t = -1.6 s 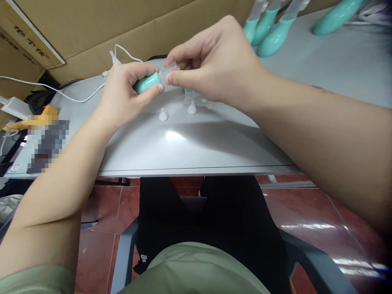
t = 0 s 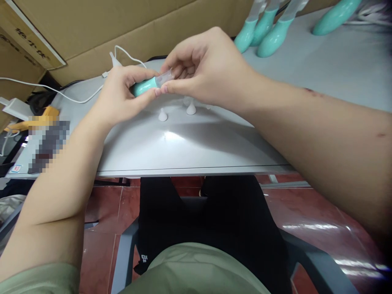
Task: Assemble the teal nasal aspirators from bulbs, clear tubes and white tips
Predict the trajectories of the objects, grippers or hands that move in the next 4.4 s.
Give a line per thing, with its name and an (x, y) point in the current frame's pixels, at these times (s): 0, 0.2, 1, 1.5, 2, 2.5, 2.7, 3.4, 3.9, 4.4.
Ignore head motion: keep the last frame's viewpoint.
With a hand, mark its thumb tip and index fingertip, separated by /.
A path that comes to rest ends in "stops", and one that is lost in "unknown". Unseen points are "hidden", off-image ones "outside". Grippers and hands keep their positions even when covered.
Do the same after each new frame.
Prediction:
teal bulb: (144, 87) (137, 81) (136, 82) (131, 82) (136, 85) (134, 86) (135, 86) (137, 89) (139, 89) (142, 88)
clear tube: (164, 78) (156, 69) (150, 64) (150, 70) (154, 73) (154, 74) (155, 75) (157, 84) (158, 84) (159, 79)
white cone tip: (163, 115) (163, 115) (163, 107) (168, 58) (166, 62) (165, 67) (166, 70) (169, 80) (168, 81) (168, 73)
left hand: (169, 99)/(159, 92) (162, 90)/(153, 77) (151, 78)/(150, 73) (148, 89)/(142, 74) (155, 87)/(152, 80) (155, 87)/(154, 82) (157, 90)/(155, 83) (160, 103)/(156, 88) (159, 101)/(155, 88) (165, 86)/(161, 80)
right hand: (166, 92)/(158, 82) (160, 96)/(168, 76) (171, 102)/(165, 106) (181, 49)/(176, 48) (174, 58)/(170, 51) (166, 73)/(165, 63) (169, 74)/(164, 68) (176, 84)/(167, 81) (172, 80)/(164, 84) (170, 75)/(165, 69)

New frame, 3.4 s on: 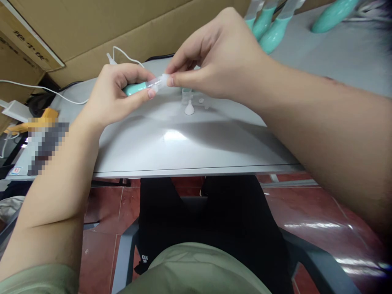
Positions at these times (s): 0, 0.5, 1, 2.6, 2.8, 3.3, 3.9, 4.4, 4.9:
teal bulb: (135, 89) (137, 89) (139, 88) (157, 95) stops
clear tube: (155, 83) (156, 84) (156, 78) (150, 70) stops
white cone tip: (166, 79) (165, 80) (165, 72) (146, 56) stops
white cone tip: (189, 109) (189, 109) (189, 109) (189, 109) (189, 109) (189, 109) (181, 106) (163, 76) (161, 73)
small translucent valve: (206, 107) (206, 107) (206, 107) (206, 107) (206, 107) (204, 106) hidden hidden (169, 72)
left hand: (158, 103)/(154, 87) (157, 101)/(154, 87) (162, 85)/(159, 80) (170, 101)/(169, 51) (190, 108)/(199, 71) (173, 114)/(197, 106) (178, 104)/(173, 107) (163, 83)/(151, 83) (153, 77)/(157, 64)
right hand: (174, 83)/(164, 80) (170, 79)/(162, 83) (168, 74)/(163, 68) (213, 50)/(207, 65) (210, 86)/(209, 89) (209, 104)/(196, 97) (212, 98)/(199, 96) (179, 74)/(168, 72) (173, 71)/(168, 65)

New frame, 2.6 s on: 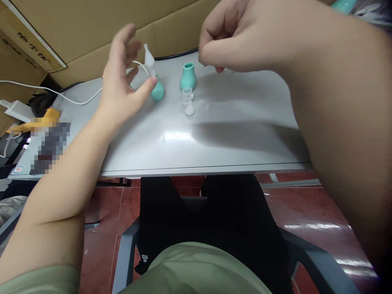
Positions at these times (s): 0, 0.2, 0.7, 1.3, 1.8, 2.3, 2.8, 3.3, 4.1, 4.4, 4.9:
white cone tip: (189, 109) (189, 109) (189, 109) (182, 107) (165, 77) (163, 74) (162, 72) (163, 76) (163, 76) (163, 79) (165, 84)
small translucent valve: (206, 106) (206, 106) (205, 106) hidden hidden (171, 73) (169, 72) (170, 74) hidden hidden hidden
left hand: (172, 101)/(171, 53) (191, 109)/(200, 72) (174, 114)/(198, 106) (179, 104)/(175, 107) (165, 84)/(152, 84) (155, 78)/(159, 66) (152, 90)/(153, 66) (158, 97)/(161, 75) (156, 97)/(160, 75) (158, 102)/(161, 77) (159, 106)/(160, 84)
right hand: (213, 52)/(207, 67) (211, 87)/(209, 90) (209, 105)/(197, 98) (212, 99)/(200, 96) (180, 76)/(170, 73) (174, 72)/(170, 67) (174, 70)/(166, 67) (170, 72)/(165, 72) (167, 73)/(171, 71) (167, 76)/(172, 74) (164, 90)/(173, 77)

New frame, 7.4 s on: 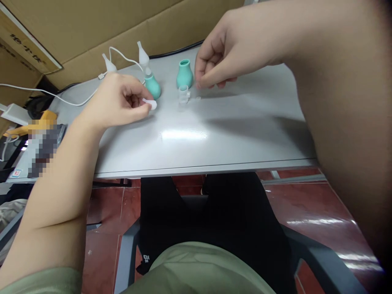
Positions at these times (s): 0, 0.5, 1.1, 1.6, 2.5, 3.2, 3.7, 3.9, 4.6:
clear tube: (184, 96) (184, 96) (182, 99) (159, 80) (159, 79) (159, 82) (154, 65) (156, 63) (162, 75)
small translucent disc: (198, 99) (198, 99) hidden hidden hidden hidden (154, 58) (156, 56) hidden
left hand: (155, 108)/(151, 107) (163, 96)/(162, 92) (180, 110)/(177, 106) (168, 68)/(152, 78) (166, 71)/(153, 70) (163, 74)/(153, 73) (154, 65)/(146, 64) (154, 62)/(145, 58) (161, 74)/(146, 57)
right hand: (202, 84)/(199, 87) (201, 98)/(199, 97) (203, 96)/(200, 101) (183, 78)/(178, 77) (158, 75)/(167, 67) (144, 84)/(164, 72) (149, 91)/(160, 61) (161, 82)/(161, 63) (164, 82)/(159, 77)

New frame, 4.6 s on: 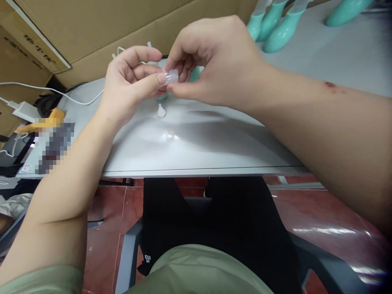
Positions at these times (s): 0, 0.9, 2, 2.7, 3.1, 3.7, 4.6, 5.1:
teal bulb: (195, 75) (195, 75) (195, 75) (187, 78) (164, 76) (155, 75) (147, 75) (144, 79)
clear tube: (171, 77) (171, 78) hidden (188, 50) (177, 35) (184, 34) (172, 58) (169, 61)
small translucent disc: hidden hidden hidden (187, 54) (179, 40) hidden hidden hidden
left hand: (170, 76)/(154, 58) (169, 75)/(153, 64) (158, 60)/(151, 75) (168, 65)/(154, 76) (182, 70)/(169, 67) (170, 88)/(164, 68) (163, 69)/(152, 74) (165, 68)/(155, 78)

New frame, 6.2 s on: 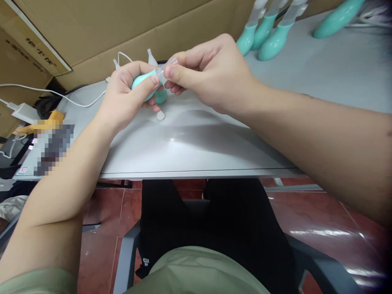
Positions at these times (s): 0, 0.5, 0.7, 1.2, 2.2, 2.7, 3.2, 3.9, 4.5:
teal bulb: (145, 84) (145, 84) (145, 84) (133, 80) (135, 82) (137, 83) (139, 84) stops
clear tube: (167, 69) (167, 71) (166, 73) (157, 70) (157, 75) (159, 77) (160, 79) (159, 81) (163, 70)
white cone tip: (160, 115) (160, 115) (160, 115) (160, 115) (173, 65) (171, 72) (171, 74) (169, 77) (177, 58)
left hand: (171, 72)/(155, 82) (166, 79)/(156, 84) (169, 79)/(158, 86) (165, 76)/(151, 74) (159, 80)/(149, 81) (159, 82)/(152, 81) (165, 83)/(154, 81) (171, 84)/(157, 83) (166, 71)/(158, 77)
right hand: (159, 66)/(164, 88) (165, 78)/(170, 95) (163, 77)/(169, 94) (162, 106)/(162, 103) (176, 64)/(176, 60) (170, 76)/(173, 66) (172, 77)/(176, 71) (166, 84)/(175, 74) (153, 79)/(160, 66)

